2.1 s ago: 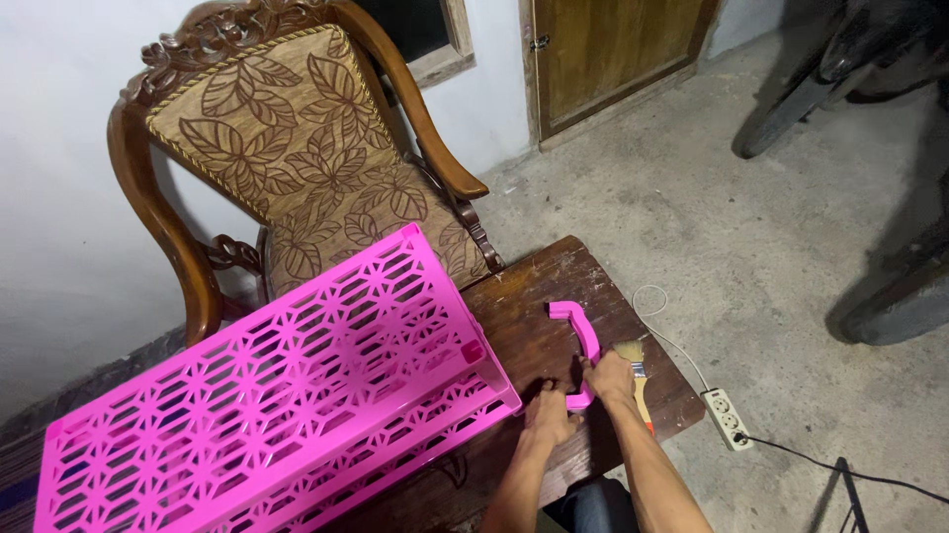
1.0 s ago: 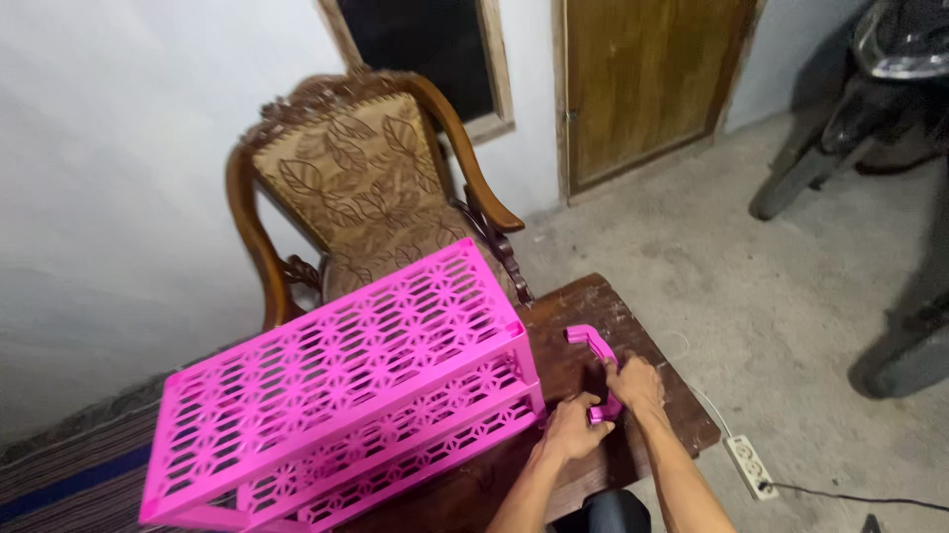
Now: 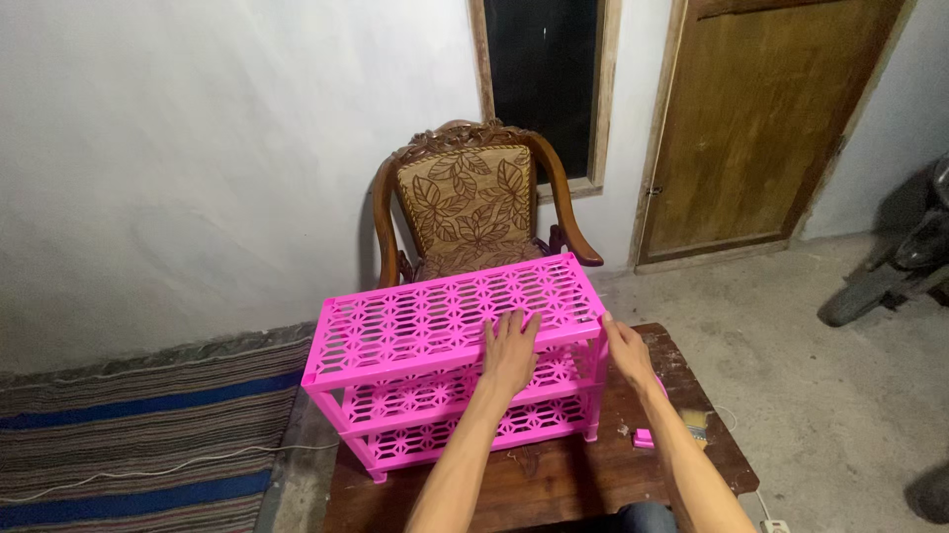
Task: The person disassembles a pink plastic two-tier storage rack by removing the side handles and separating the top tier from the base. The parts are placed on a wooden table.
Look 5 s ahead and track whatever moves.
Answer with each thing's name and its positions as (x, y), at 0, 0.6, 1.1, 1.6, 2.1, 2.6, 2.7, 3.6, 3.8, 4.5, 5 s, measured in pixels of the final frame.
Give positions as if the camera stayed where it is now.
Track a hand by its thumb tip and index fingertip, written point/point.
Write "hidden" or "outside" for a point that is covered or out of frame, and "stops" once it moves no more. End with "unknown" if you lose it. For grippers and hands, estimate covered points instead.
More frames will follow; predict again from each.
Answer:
left hand: (536, 356)/(536, 314) (548, 357)/(550, 321) (591, 352)/(601, 306) (582, 347)/(608, 300) (593, 334)/(619, 308) (596, 329)/(617, 306) (595, 330)/(616, 305) (584, 347)/(609, 298) (600, 344)/(599, 296) (596, 253)/(580, 241) (605, 250)/(573, 252)
right hand: (607, 317)/(602, 335) (616, 328)/(610, 338) (601, 345)/(611, 328) (597, 341)/(611, 336) (594, 331)/(603, 319) (594, 331)/(599, 319) (594, 332)/(600, 318) (602, 337)/(608, 324) (600, 343)/(607, 322) (605, 298)/(610, 284) (581, 269)/(584, 260)

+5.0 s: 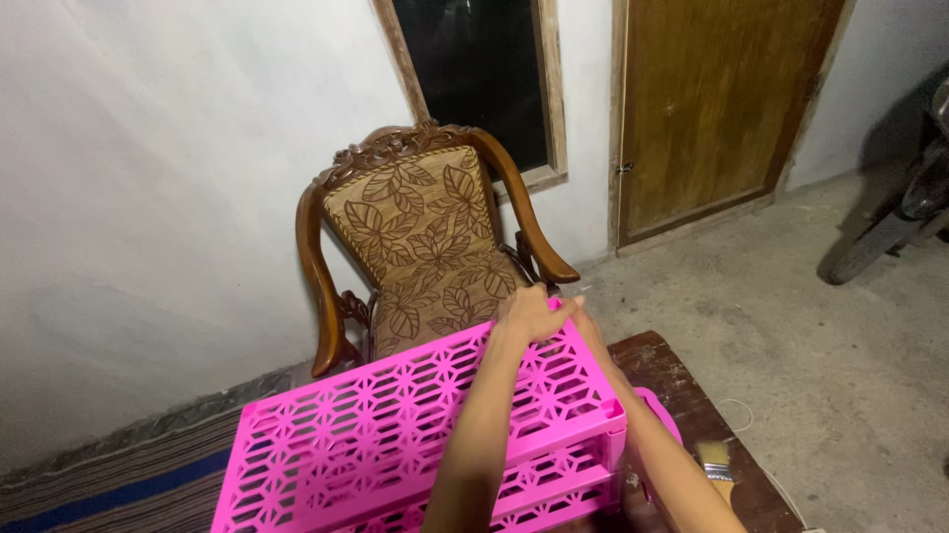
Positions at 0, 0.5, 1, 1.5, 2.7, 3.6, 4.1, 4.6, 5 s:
left hand: (580, 302)/(541, 300) (577, 311)/(537, 297) (573, 310)/(533, 303) (576, 309)/(538, 303) (495, 338)/(455, 322) (262, 434)/(246, 445) (260, 467)/(257, 474) (273, 512)/(247, 531) (320, 424)/(308, 420)
right hand: (554, 321)/(557, 304) (542, 319)/(550, 316) (545, 314)/(549, 314) (544, 312)/(547, 308) (576, 340)/(577, 324) (591, 408)/(597, 427) (602, 378)/(605, 401) (610, 323)/(617, 328) (541, 420)/(581, 386)

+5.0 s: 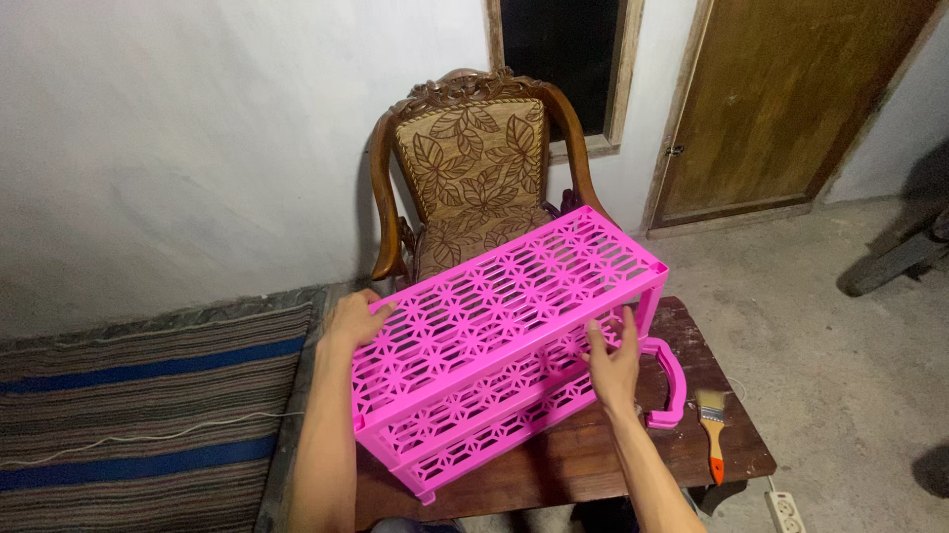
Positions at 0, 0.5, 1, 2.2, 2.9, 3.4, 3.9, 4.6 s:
pink plastic storage rack: (504, 357) (504, 357) (504, 357) (504, 357) (504, 357) (525, 374) stops
left hand: (394, 306)/(380, 304) (386, 332)/(375, 336) (377, 353)/(372, 374) (444, 437)/(454, 436) (471, 411)/(473, 412) (469, 413)/(471, 411) (464, 471)/(471, 467) (481, 507)/(460, 476)
right hand: (594, 326)/(630, 309) (576, 305)/(613, 282) (562, 288)/(585, 262) (549, 300)/(555, 280) (554, 304)/(560, 288) (552, 307)/(561, 288) (572, 357)/(578, 330) (502, 519)/(448, 477)

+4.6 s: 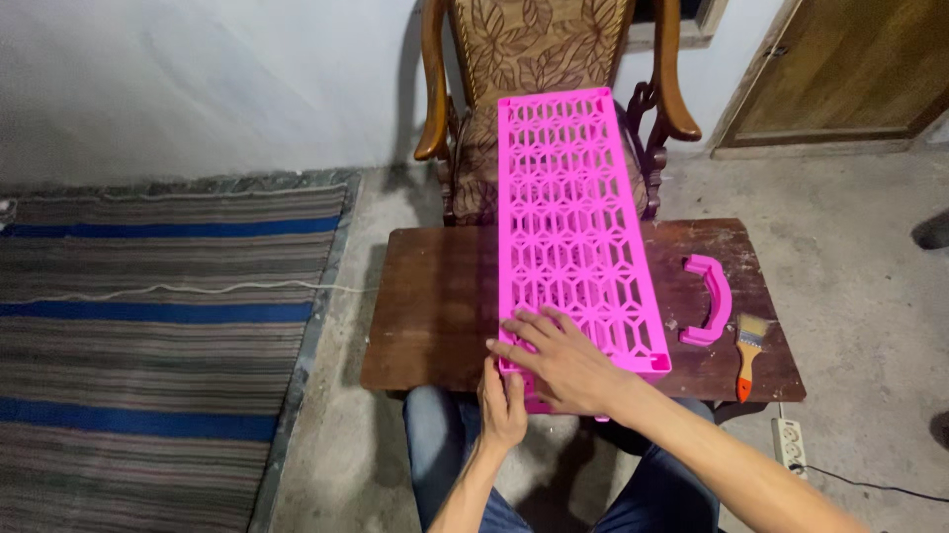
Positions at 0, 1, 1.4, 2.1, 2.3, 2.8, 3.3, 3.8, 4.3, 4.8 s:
left hand: (516, 378)/(498, 349) (527, 373)/(522, 348) (526, 374)/(521, 352) (494, 378)/(489, 340) (558, 358)/(531, 315) (626, 371)/(669, 311) (643, 363)/(677, 324) (645, 363)/(677, 328) (658, 368)/(680, 330) (657, 372)/(683, 334)
right hand: (540, 388)/(493, 342) (542, 385)/(505, 356) (549, 386)/(505, 359) (590, 387)/(566, 333) (647, 379)/(660, 308) (642, 376)/(654, 348) (630, 363)/(639, 342) (630, 357)/(645, 334) (631, 355)/(649, 331) (636, 355)/(654, 332)

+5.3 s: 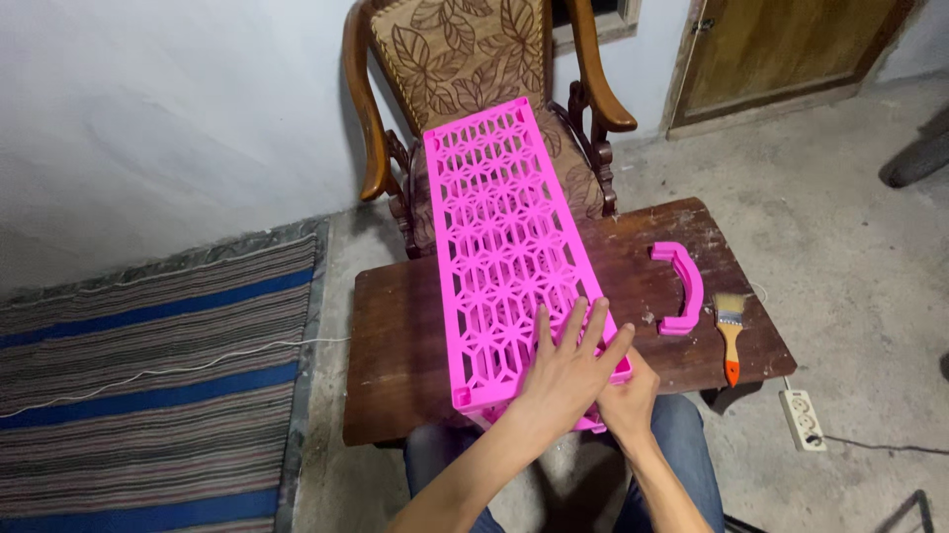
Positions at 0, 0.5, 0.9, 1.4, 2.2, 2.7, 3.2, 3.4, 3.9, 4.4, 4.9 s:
pink lattice top shelf: (512, 246) (512, 246) (512, 246) (497, 239) (573, 150) (675, 165) (686, 245) (680, 261) (668, 265) stops
left hand: (596, 370)/(627, 322) (505, 356)/(480, 297) (431, 319)/(434, 304) (451, 318)/(444, 292) (527, 277)/(498, 229) (616, 268)/(592, 240) (617, 288)/(615, 287) (610, 301)/(610, 302) (609, 310)/(608, 306) (640, 320)/(625, 308) (636, 320)/(623, 305)
right hand: (589, 362)/(601, 334) (597, 382)/(600, 346) (626, 332)/(606, 313) (604, 332)/(600, 298) (693, 241)/(679, 243) (800, 250)/(781, 255) (790, 320)/(773, 324) (766, 330)/(751, 336) (724, 328)/(715, 330) (715, 338)/(705, 340) (712, 344)/(715, 351)

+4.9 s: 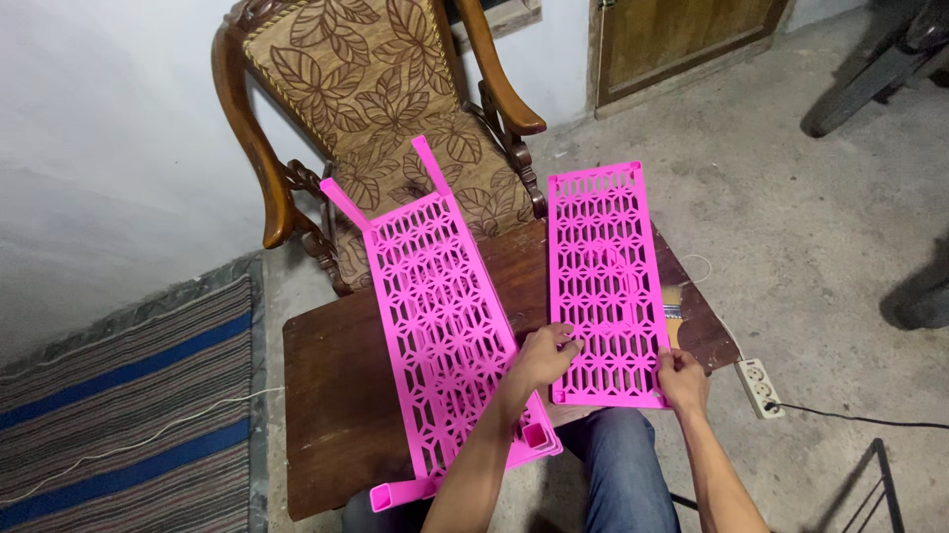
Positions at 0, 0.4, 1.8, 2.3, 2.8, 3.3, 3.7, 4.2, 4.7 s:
pink plastic storage rack: (445, 335) (445, 335) (447, 328) (448, 322) (407, 317) (357, 339) (361, 338) (379, 326) (386, 314)
left hand: (580, 343)/(568, 327) (548, 357)/(537, 330) (402, 367)/(403, 362) (405, 356)/(416, 363) (372, 360)/(385, 360) (368, 375)/(380, 375) (389, 363)/(403, 373) (425, 350)/(430, 349) (333, 361)/(346, 362)
right hand: (663, 348)/(669, 353) (641, 353)/(653, 336) (518, 384)/(523, 396) (527, 390)/(528, 405) (509, 357)/(515, 371) (486, 353)/(497, 311) (461, 395)/(484, 359) (499, 343)/(509, 327) (500, 317)/(512, 302)

